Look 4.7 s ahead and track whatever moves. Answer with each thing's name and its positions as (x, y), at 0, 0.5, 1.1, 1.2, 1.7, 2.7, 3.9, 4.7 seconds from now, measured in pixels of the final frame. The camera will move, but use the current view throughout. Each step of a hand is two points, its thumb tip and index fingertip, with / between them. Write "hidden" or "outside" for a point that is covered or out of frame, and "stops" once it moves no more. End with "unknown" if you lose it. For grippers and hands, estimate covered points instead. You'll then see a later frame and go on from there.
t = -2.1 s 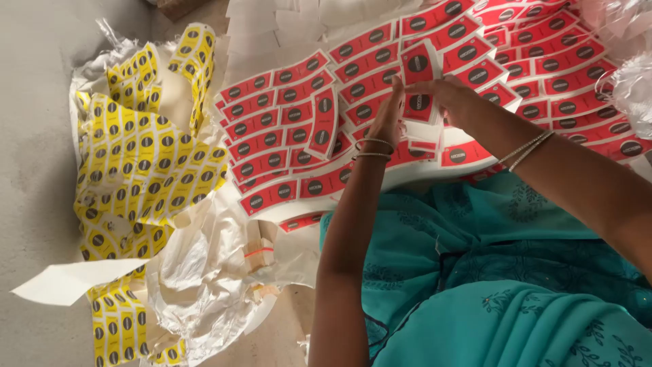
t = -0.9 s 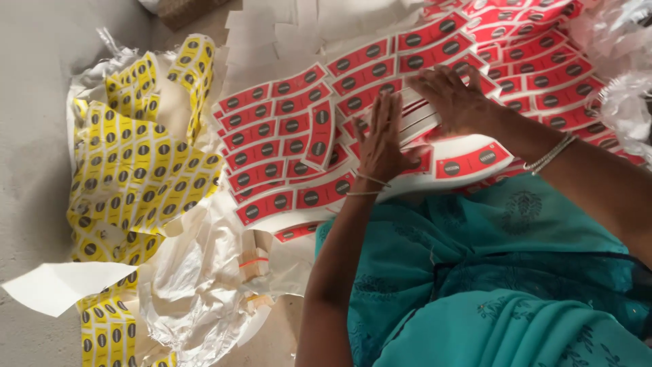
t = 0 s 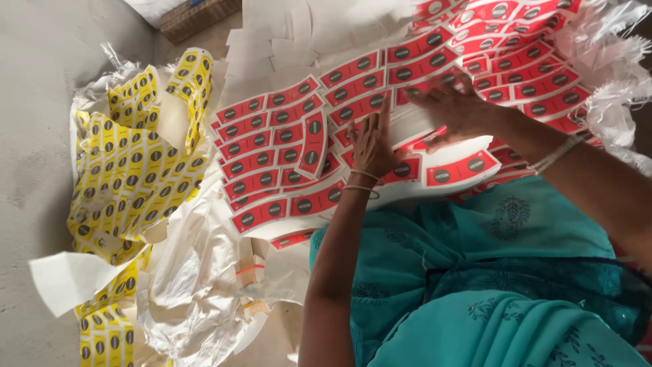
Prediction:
thick stack of red Nescafe cup blanks: (411, 124) (397, 124) (392, 121) (397, 126) (323, 114) (338, 128) (308, 135) (308, 135)
bunch of red Nescafe cup blanks: hidden hidden hidden hidden hidden hidden (568, 58) (563, 45)
left hand: (407, 151)/(385, 94) (388, 158)/(352, 105) (400, 147)/(351, 95) (401, 151)/(359, 100) (275, 138)/(289, 134) (326, 118)/(331, 122) (575, 110)/(568, 85) (525, 100)/(521, 64)
right hand: (431, 152)/(412, 94) (438, 131)/(411, 90) (429, 142)/(413, 96) (428, 138)/(408, 95) (314, 126)/(320, 124) (489, 103)/(492, 49) (589, 82)/(593, 70) (572, 61)/(587, 33)

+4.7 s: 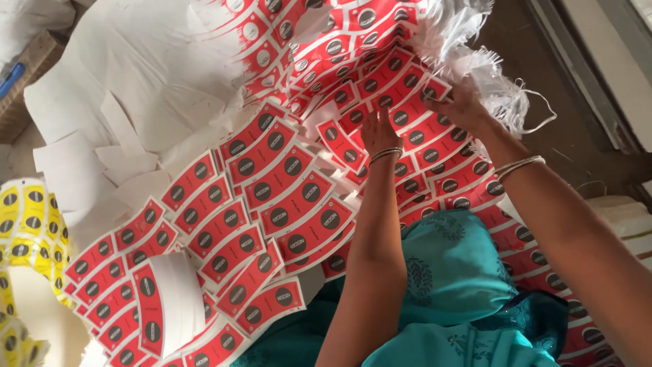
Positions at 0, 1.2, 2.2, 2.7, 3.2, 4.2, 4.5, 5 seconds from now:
bunch of red Nescafe cup blanks: (407, 100) (382, 107) (451, 157) (334, 317) (228, 365) outside (290, 360) outside
left hand: (398, 140)/(383, 106) (380, 121)/(361, 115) (440, 157)/(420, 135) (322, 297)/(325, 273) (213, 320)/(218, 294) (267, 364)/(273, 349) (297, 361)/(302, 347) outside/(290, 359)
right hand: (423, 105)/(428, 73) (372, 77)/(370, 54) (501, 118)/(503, 92) (301, 182)/(296, 157) (359, 302)/(337, 277) (346, 289)/(342, 290) (353, 295)/(353, 286) (354, 330)/(355, 321)

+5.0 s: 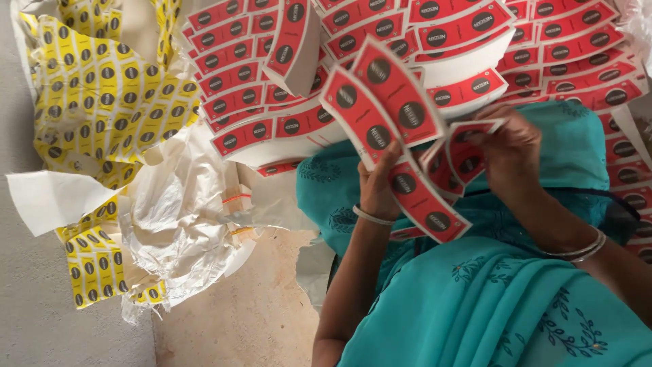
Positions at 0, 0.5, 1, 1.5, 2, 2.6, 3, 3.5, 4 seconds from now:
bunch of red Nescafe cup blanks: (395, 138) (390, 158) (416, 140) (419, 146) (416, 132) (415, 151) (417, 139) (414, 150) (408, 135)
left hand: (393, 148)/(398, 140) (384, 158)/(385, 157) (407, 177)/(412, 171) (386, 177)/(403, 162) (412, 139)/(393, 130) (397, 142)/(397, 131) (415, 143)/(393, 135) (385, 136)/(401, 131) (401, 137)/(410, 132)
right hand: (468, 140)/(475, 129) (479, 143)/(486, 139) (454, 100)/(449, 95) (435, 116)/(438, 101) (422, 134)/(442, 99) (425, 139)/(433, 111) (425, 150)/(437, 128) (427, 139)/(448, 116) (442, 165)/(426, 173)

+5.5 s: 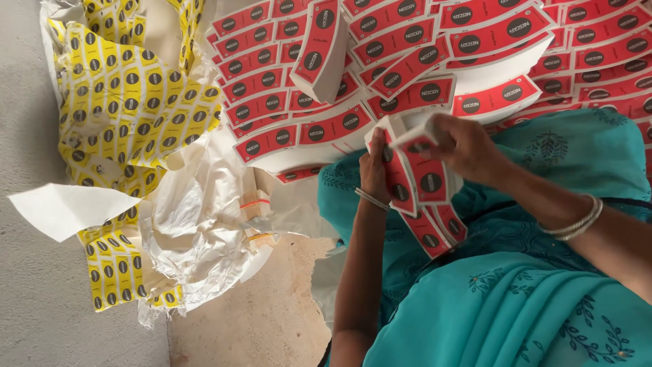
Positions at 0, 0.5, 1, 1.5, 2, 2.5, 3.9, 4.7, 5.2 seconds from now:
bunch of red Nescafe cup blanks: (399, 168) (398, 184) (387, 164) (361, 155) (336, 159) (330, 162) (427, 196) (417, 173) (369, 90)
small stack of red Nescafe cup blanks: (428, 163) (472, 68) (459, 49) stops
few loose red Nescafe cup blanks: hidden (446, 205) (446, 205) (446, 205) (404, 161) (426, 193) stops
single red cup blank with white back: hidden hidden hidden (434, 213) (453, 228) stops
left hand: (378, 135)/(398, 141) (378, 154)/(400, 162) (388, 162)/(404, 154) (369, 148)/(362, 140) (338, 148)/(328, 135) (320, 148)/(321, 131) (376, 164)/(416, 159) (408, 158)/(410, 148) (365, 102)/(330, 71)
right hand: (423, 155)/(430, 141) (476, 75)/(473, 65) (466, 159)/(468, 120) (421, 192)/(419, 184) (419, 169)/(420, 163) (457, 157)/(449, 156) (425, 186)/(408, 185) (420, 182)/(414, 156) (399, 74)/(369, 53)

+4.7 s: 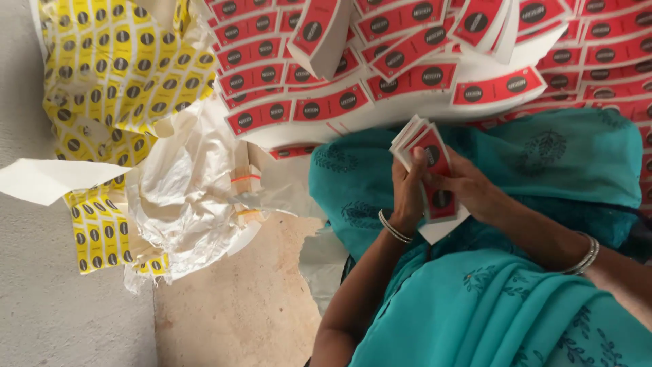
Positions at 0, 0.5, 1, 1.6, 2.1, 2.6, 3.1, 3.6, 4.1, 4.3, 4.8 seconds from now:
bunch of red Nescafe cup blanks: (428, 168) (386, 75) (374, 64) (387, 71) outside outside outside (519, 7) (513, 38) stops
few loose red Nescafe cup blanks: (432, 187) (432, 187) (432, 187) (432, 187) (432, 187) (432, 187) (432, 187) (427, 168) (488, 136) (446, 156) (450, 157)
single red cup blank with white back: (442, 227) (442, 227) (442, 227) (442, 227) (442, 227) (442, 227) (442, 227) (462, 204) (424, 162) (443, 192) hidden
left hand: (418, 150)/(420, 139) (378, 87)/(343, 50) (401, 82)/(357, 42) (398, 78)/(347, 42) (482, 5)/outside outside outside/(493, 9) (461, 223)/(449, 198) (411, 170)/(427, 172) (430, 167)/(442, 173) (453, 134)/(465, 131)
right hand: (427, 176)/(423, 148) (416, 58)/(386, 32) (406, 39)/(390, 35) (416, 58)/(400, 41) outside (497, 28)/(493, 38) (522, 15)/(521, 19) (430, 182)/(432, 163) (490, 120)/(482, 119) (450, 144)/(446, 135) (478, 124)/(468, 110)

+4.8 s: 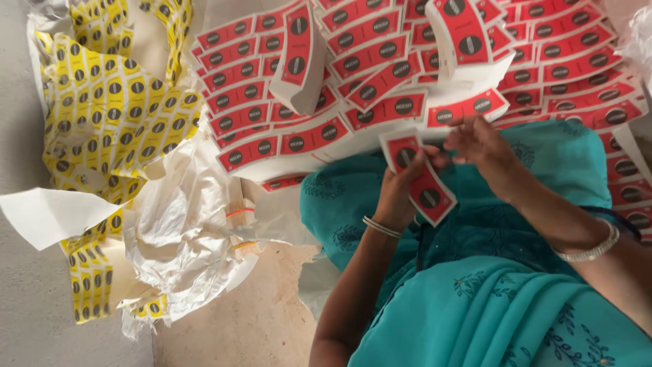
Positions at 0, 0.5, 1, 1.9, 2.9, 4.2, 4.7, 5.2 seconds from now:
thick stack of red Nescafe cup blanks: (298, 59) (298, 59) (298, 59) (298, 59) (298, 59) (298, 59) (314, 79) (291, 72)
bunch of red Nescafe cup blanks: (461, 36) (461, 36) (450, 42) (431, 17) (417, 34) (440, 30) stops
few loose red Nescafe cup blanks: (418, 178) (479, 21) (441, 40) hidden hidden hidden hidden hidden
left hand: (424, 158)/(435, 154) (422, 48)/(425, 37) (414, 51)/(418, 51) (378, 90)/(367, 70) (411, 65)/(377, 19) (272, 87)/(272, 85) (301, 67)/(314, 92) (295, 69)/(309, 92)
right hand: (447, 147)/(437, 135) (502, 23)/(491, 27) (450, 25)/outside (442, 47)/outside (450, 52)/(440, 11) (309, 17)/outside (312, 90)/(317, 98) (299, 83)/(323, 66)

